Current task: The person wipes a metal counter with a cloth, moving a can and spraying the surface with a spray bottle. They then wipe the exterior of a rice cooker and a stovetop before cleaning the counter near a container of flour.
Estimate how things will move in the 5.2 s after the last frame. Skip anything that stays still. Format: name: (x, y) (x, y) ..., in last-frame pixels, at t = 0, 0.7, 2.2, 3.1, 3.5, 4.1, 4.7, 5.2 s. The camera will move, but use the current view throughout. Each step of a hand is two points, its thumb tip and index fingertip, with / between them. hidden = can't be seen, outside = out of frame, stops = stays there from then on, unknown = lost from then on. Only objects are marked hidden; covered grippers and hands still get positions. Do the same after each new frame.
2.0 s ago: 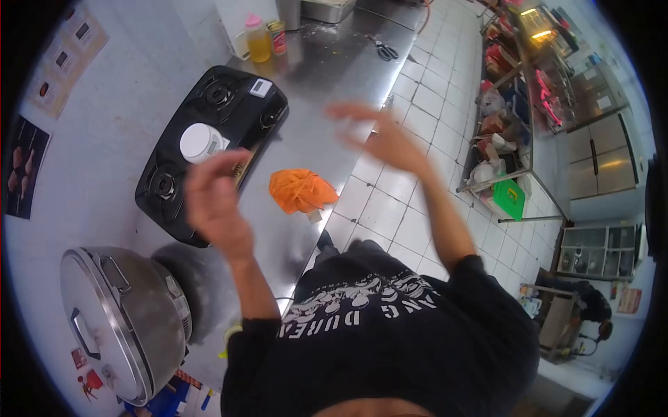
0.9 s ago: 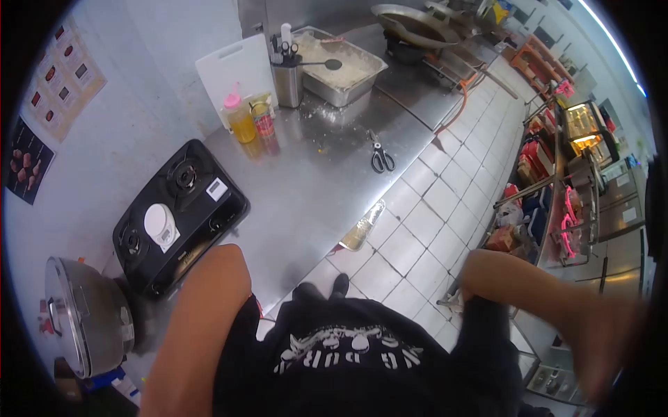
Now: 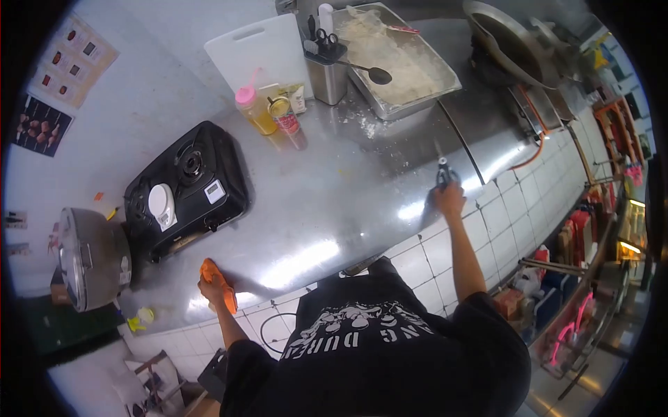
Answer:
orange cloth: (217, 284) (348, 104) hidden (410, 180) (441, 273) (329, 140) (422, 245) (364, 140)
black-handled scissors: (445, 173) (463, 146) stops
left hand: (213, 272)/(203, 270) (285, 241)/(286, 235) (264, 276)/(261, 271) (277, 245)/(274, 240) (294, 241)/(277, 215) (300, 250)/(285, 216) (298, 243)/(283, 211) (294, 111)/(264, 112)
right hand: (437, 190)/(449, 184) (350, 119)/(344, 105) (439, 287)/(437, 288) (412, 190)/(410, 185) (425, 251)/(430, 249) (327, 140)/(325, 132) (410, 248)/(406, 245) (353, 145)/(362, 130)

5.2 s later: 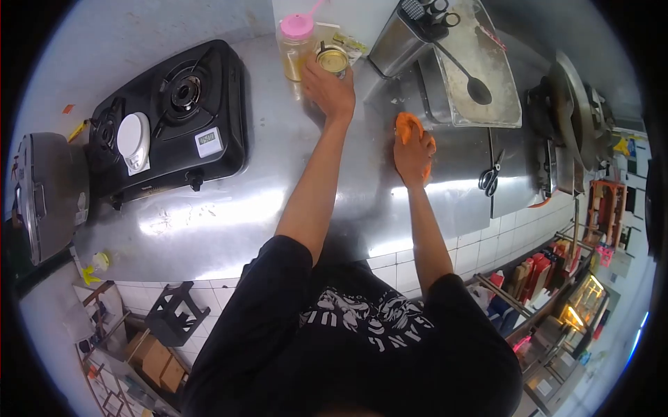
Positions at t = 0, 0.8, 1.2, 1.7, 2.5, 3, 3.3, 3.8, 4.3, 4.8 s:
orange cloth: (410, 133) (425, 302) (380, 114) (406, 218) (428, 241) (407, 220) (407, 222) (405, 223) (399, 225) (396, 226)
red can with gold lid: (333, 63) (252, 190) (256, 193) (260, 231) (316, 149) (347, 77) (362, 52) (356, 57) (351, 62) (351, 62)
left hand: (350, 71)/(313, 56) (272, 192)/(235, 177) (279, 200)/(250, 183) (275, 236)/(245, 222) (334, 172)/(308, 142) (371, 96)/(352, 71) (385, 69)/(364, 49) (417, 68)/(397, 40) (427, 50)/(415, 27) (351, 200)/(340, 195)
right hand: (398, 135)/(413, 123) (413, 288)/(413, 286) (372, 126)/(365, 116) (400, 225)/(399, 216) (423, 243)/(425, 237) (386, 230)/(385, 221) (389, 236)/(388, 227) (389, 233)/(388, 225) stops

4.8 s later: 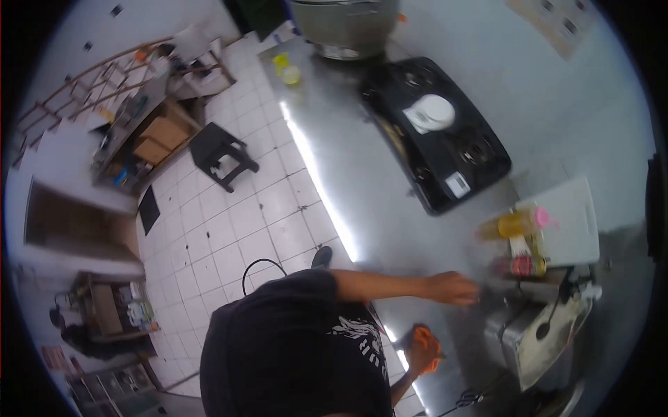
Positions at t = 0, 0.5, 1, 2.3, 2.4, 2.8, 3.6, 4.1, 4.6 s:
orange cloth: (425, 346) (342, 190) (209, 187) (186, 74) (190, 73) (221, 67) (217, 132) (241, 120) (252, 152)
spray bottle with yellow nozzle: (287, 71) (287, 71) (287, 71) (285, 78) (283, 79) (258, 82) (246, 85) (260, 140) (322, 248)
left hand: (469, 301)/(468, 293) (275, 191)/(274, 188) (204, 182)/(204, 182) (178, 77)/(184, 73) (181, 74)/(189, 70) (212, 64)/(222, 65) (222, 120)/(221, 125) (235, 111)/(236, 116) (251, 139)/(254, 141)
right hand: (420, 341)/(424, 337) (338, 183)/(341, 177) (264, 104)/(272, 102) (288, 71)/(296, 72) (287, 71)/(293, 73) (267, 70)/(273, 73) (260, 71)/(267, 72) (280, 123)/(287, 127) (346, 234)/(353, 242)

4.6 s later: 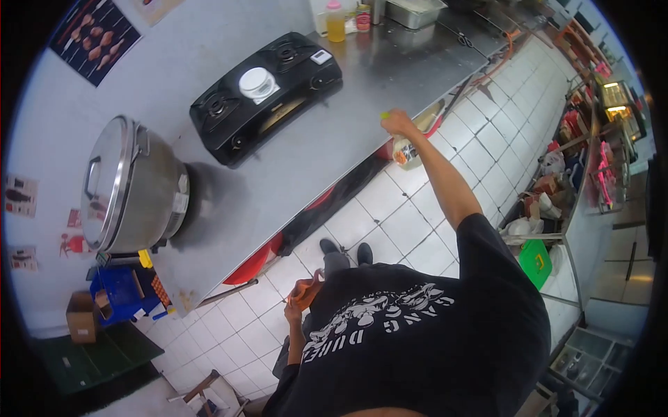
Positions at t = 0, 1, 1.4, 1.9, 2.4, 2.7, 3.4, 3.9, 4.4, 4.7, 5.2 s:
orange cloth: (306, 292) (341, 207) hidden hidden hidden (381, 218) (368, 273) (361, 313) (359, 305) (324, 306) (319, 312)
spray bottle with yellow nozzle: (401, 145) (437, 63) (460, 71) (423, 45) (402, 69) (403, 75) (367, 143) (343, 194) (281, 206) (250, 188) (229, 199)
left hand: (292, 295)/(292, 295) (340, 219)/(336, 230) (369, 211)/(365, 221) (384, 206)/(380, 216) (385, 219)/(383, 229) (387, 233)/(386, 242) (364, 284)/(369, 294) (364, 313)/(368, 314) (351, 313)/(352, 314) (326, 305)/(329, 306) (317, 322)/(320, 319)
right hand: (384, 123)/(386, 123) (426, 50)/(426, 53) (445, 58)/(445, 63) (409, 32)/(408, 34) (384, 58)/(380, 59) (382, 65)/(378, 66) (345, 132)/(341, 129) (312, 188)/(309, 184) (254, 205)/(249, 200) (226, 179)/(226, 174) (210, 189)/(213, 185)

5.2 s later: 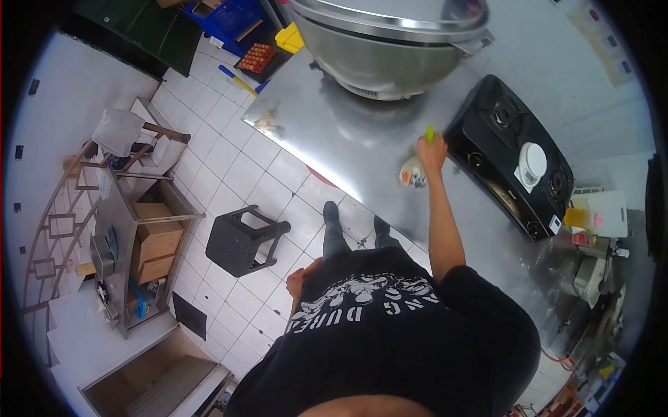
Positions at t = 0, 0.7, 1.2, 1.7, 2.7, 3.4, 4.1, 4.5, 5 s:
orange cloth: (310, 269) (248, 200) (294, 221) (312, 198) (402, 162) (372, 161) (397, 144) (442, 108) (388, 153)
spray bottle with yellow nozzle: (416, 167) (321, 156) (399, 245) (553, 211) stops
left hand: (300, 271)/(303, 271) (256, 220)/(258, 225) (284, 207)/(281, 209) (288, 192)/(297, 185) (402, 122)/(406, 121) (351, 155)/(355, 146) (380, 141)/(387, 127) (360, 126)/(361, 116) (306, 99)/(294, 88)
right hand: (422, 139)/(425, 138) (315, 126)/(321, 123) (396, 209)/(400, 203) (566, 206)/(575, 204) (469, 206)/(479, 198) (409, 193)/(409, 189) (384, 140)/(406, 136) (427, 92)/(443, 91) (385, 147)/(403, 137)

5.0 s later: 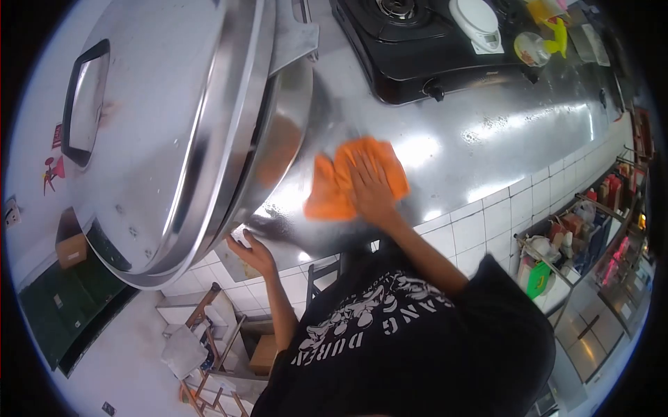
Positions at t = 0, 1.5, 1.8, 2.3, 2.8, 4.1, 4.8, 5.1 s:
orange cloth: (356, 179) (345, 190) (293, 246) (286, 228) (446, 157) (400, 160) (522, 136) (436, 209)
left hand: (246, 231)/(228, 233) (219, 264)/(221, 261) (213, 262)/(224, 257) (215, 259)/(225, 254) (214, 257)/(229, 253) (219, 257)/(232, 255) (305, 249)/(287, 245) (428, 176)/(409, 165)
right hand: (347, 177)/(348, 149) (329, 189)/(349, 167) (291, 266)/(279, 250) (284, 242)/(280, 225) (423, 150)/(438, 136) (380, 161)/(405, 153) (501, 132)/(518, 122) (431, 216)/(429, 189)

